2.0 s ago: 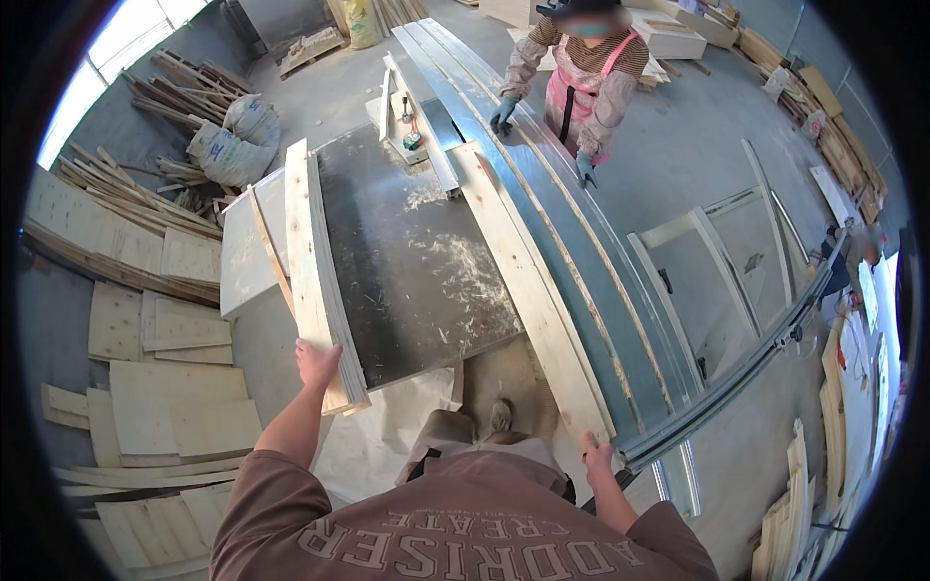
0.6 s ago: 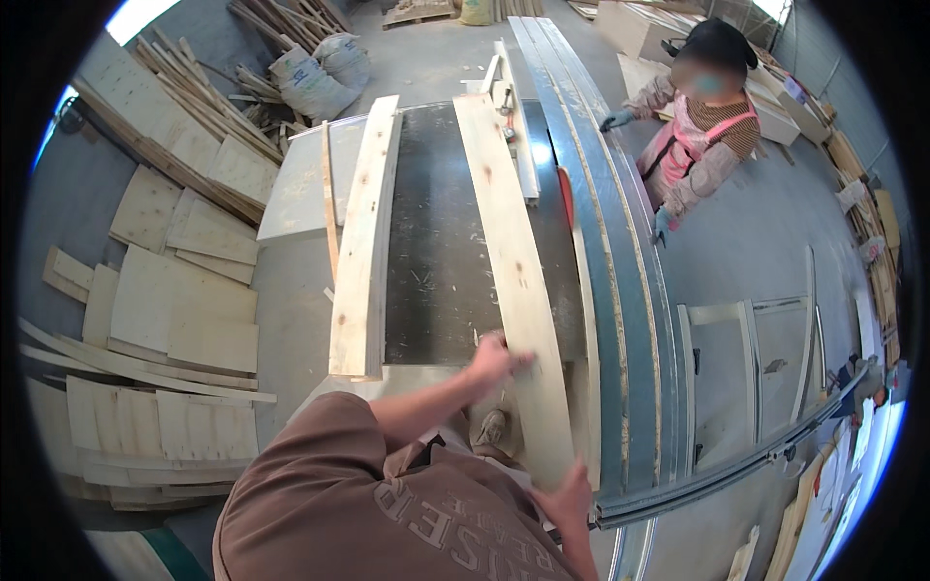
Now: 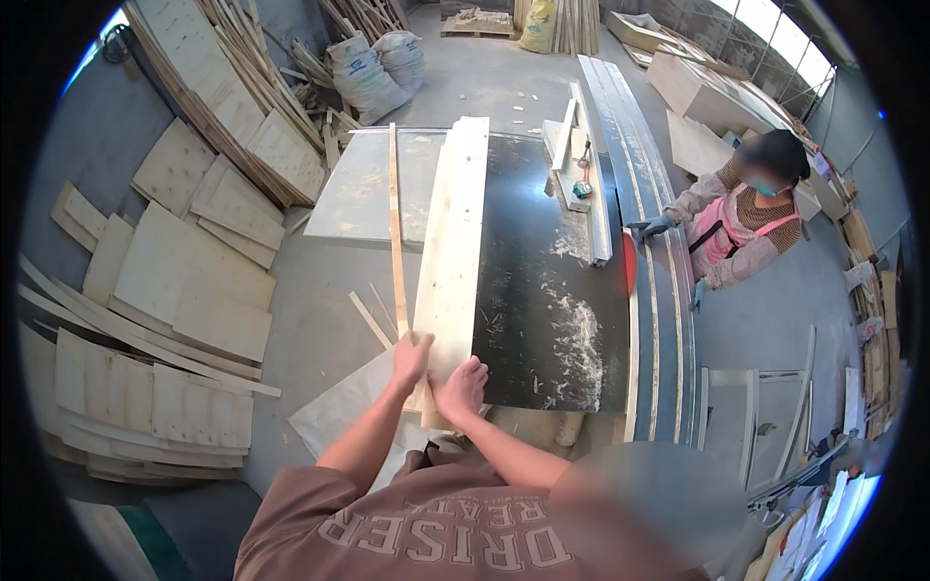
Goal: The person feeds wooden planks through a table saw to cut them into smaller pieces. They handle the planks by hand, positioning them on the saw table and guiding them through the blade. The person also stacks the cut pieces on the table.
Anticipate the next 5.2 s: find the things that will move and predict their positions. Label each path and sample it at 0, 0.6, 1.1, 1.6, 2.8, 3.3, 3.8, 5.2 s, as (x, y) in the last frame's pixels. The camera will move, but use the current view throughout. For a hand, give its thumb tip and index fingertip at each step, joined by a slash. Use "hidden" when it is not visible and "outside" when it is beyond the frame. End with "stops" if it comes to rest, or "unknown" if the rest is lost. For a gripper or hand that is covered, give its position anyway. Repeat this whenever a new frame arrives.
long pale plywood planks: (456, 261) (458, 259) (488, 261) (667, 355) (743, 426) (672, 32) stops
stack of long plywood planks: (429, 269) (429, 269) (445, 258) (448, 243) (440, 241) (441, 254) (460, 247) (446, 224)
metal sliding saw carriage: (660, 283) (660, 283) (660, 283) (660, 283) (660, 283) (684, 332) (678, 279) (617, 13)
left hand: (431, 336)/(416, 335) (435, 336)/(422, 328) (448, 317)/(437, 299) (449, 337)/(437, 308) (418, 354)/(399, 327) (431, 371)/(391, 337) (443, 373)/(403, 337) (432, 405)/(395, 341)
right hand: (431, 380)/(472, 365) (421, 366)/(463, 355) (468, 362)/(505, 347) (580, 484)/(623, 475) (696, 444)/(710, 465) (703, 489)/(687, 514) (711, 501)/(693, 507) (471, 404)/(481, 399)

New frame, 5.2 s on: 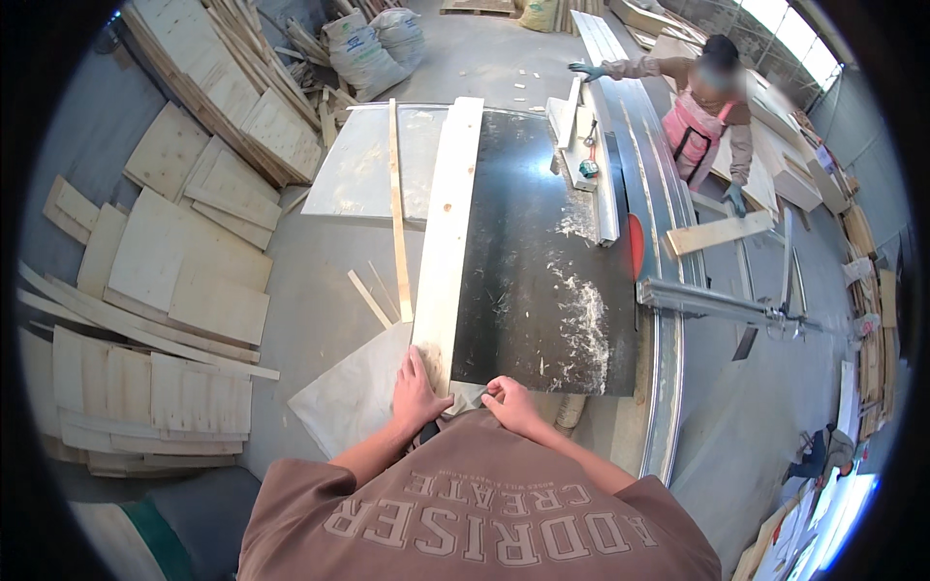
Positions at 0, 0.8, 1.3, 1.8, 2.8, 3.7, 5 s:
left hand: (451, 399)/(411, 348) (437, 398)/(433, 337) stops

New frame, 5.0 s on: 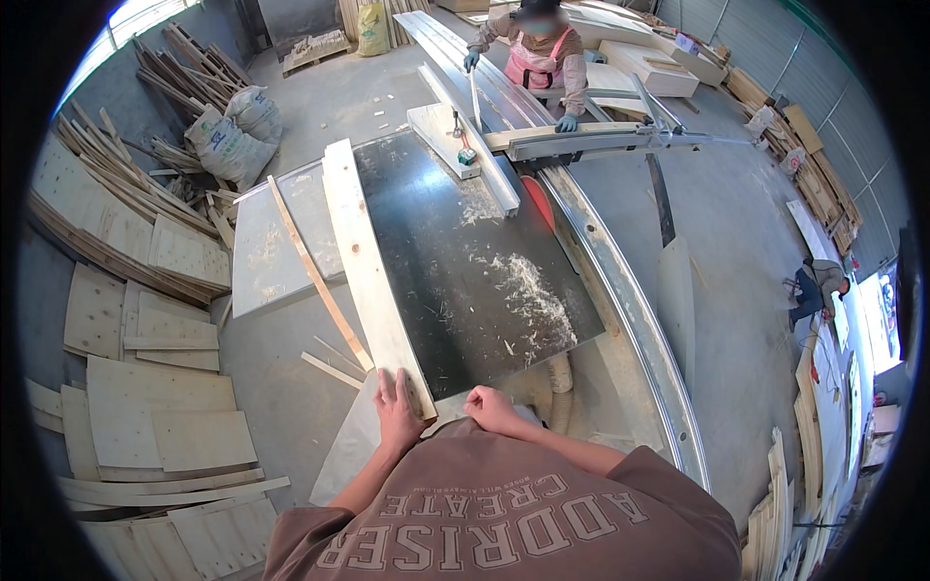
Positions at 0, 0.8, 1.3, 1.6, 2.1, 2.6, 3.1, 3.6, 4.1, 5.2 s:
left hand: (433, 422)/(399, 371) (447, 392)/(411, 371) (447, 387)/(415, 388) stops
right hand: (465, 406)/(470, 403) (492, 398)/(498, 393) (501, 384)/(506, 379) stops

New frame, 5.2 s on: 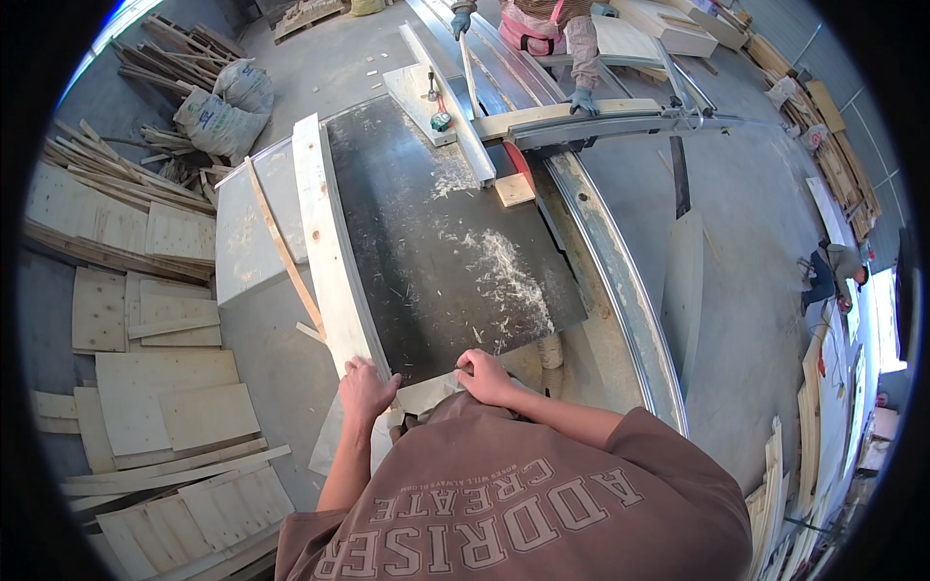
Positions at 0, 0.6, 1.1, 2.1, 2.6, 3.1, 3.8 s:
small square plywood blocks: (514, 190) (514, 190) (514, 190) (551, 258) (526, 235) (433, 319) (445, 313)
left hand: (396, 379)/(370, 375) (395, 380)/(370, 373) (395, 383)/(371, 374) (395, 389)/(370, 379) (393, 388)/(370, 374) (414, 312)/(443, 310) (391, 322)/(385, 309)
right hand: (455, 375)/(461, 368) (703, 452)/(579, 538) (690, 424)/(555, 494) (543, 279)/(570, 254) (522, 257)/(544, 231) (446, 355)/(450, 293) (462, 337)/(458, 291)

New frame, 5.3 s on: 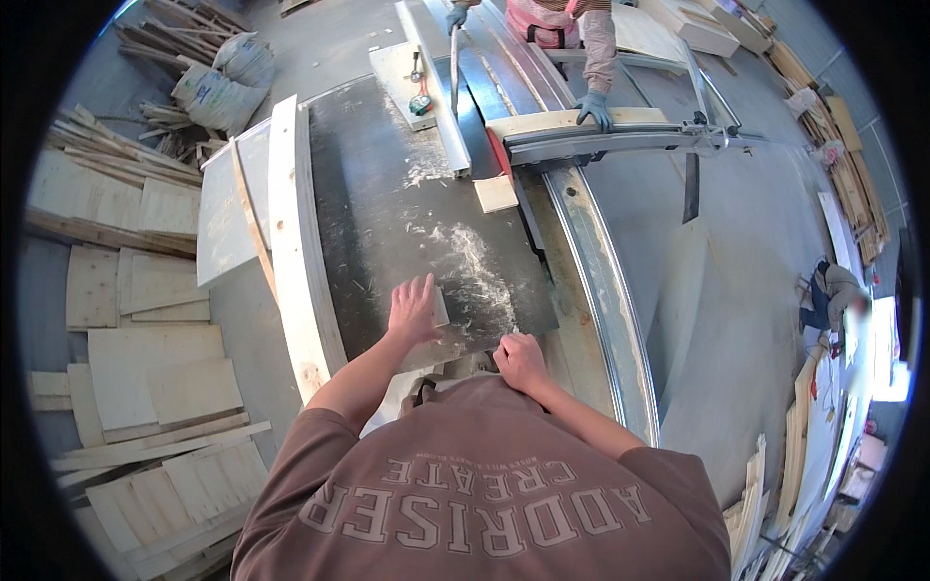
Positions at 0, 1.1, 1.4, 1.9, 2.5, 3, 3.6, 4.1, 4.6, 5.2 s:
small square plywood blocks: (434, 305) (423, 307) (423, 307) (423, 307) (423, 307) (423, 307) (423, 307) (423, 307) (423, 307) (423, 329)
small square plywood blocks: (496, 193) (496, 193) (496, 193) (496, 193) (496, 193) (496, 193) (514, 256) (517, 241) (506, 220) (420, 307)
left hand: (438, 330)/(426, 277) (431, 346)/(423, 313) (430, 345)/(422, 313) (431, 349)/(422, 310) (427, 349)/(421, 313) (427, 348)/(420, 313) (428, 351)/(419, 313) (427, 351)/(420, 319) (430, 351)/(422, 317) (412, 321)/(414, 316)
right hand: (499, 348)/(507, 353) (498, 359)/(499, 355) (496, 356)/(497, 352) (494, 357)/(497, 352) (496, 355)/(499, 351) (495, 351)/(498, 348) (497, 271)/(539, 248) (503, 260)/(541, 244) (496, 243)/(530, 217) (437, 334)/(423, 278)

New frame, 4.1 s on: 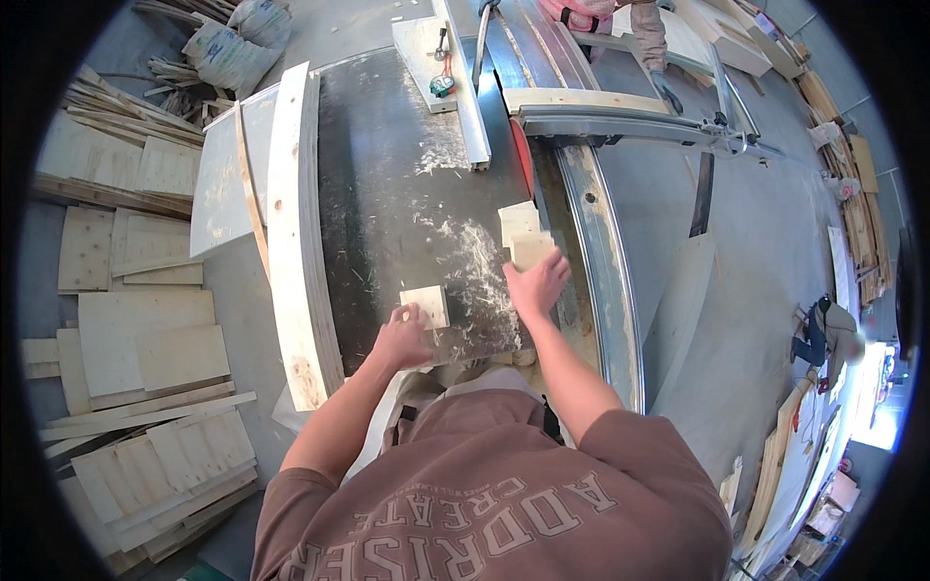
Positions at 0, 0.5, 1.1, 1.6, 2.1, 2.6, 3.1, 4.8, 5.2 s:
small square plywood blocks: (424, 306) (424, 306) (422, 329) (428, 324) (426, 321) (420, 324) (420, 324) (420, 324) hidden
small square plywood blocks: (532, 250) (521, 222) (421, 308) (424, 307) (423, 305) (412, 323) stops
small square plywood blocks: hidden hidden hidden hidden hidden hidden hidden (522, 212) (413, 308)
left hand: (424, 352)/(420, 316) (427, 352)/(422, 315) (411, 319)/(414, 312) (426, 321)/(415, 298) (413, 336)/(399, 285) (524, 350)/(529, 346) (600, 436)/(596, 437) (408, 326)/(403, 329) (394, 316)/(394, 313)
right hand: (514, 265)/(556, 253) (508, 243)/(546, 221) (436, 336)/(427, 277) (432, 295)/(439, 280) (454, 328)/(437, 279) (349, 257)/(358, 188) (262, 253)/(278, 207) (515, 229)/(502, 194) (439, 312)/(422, 265)

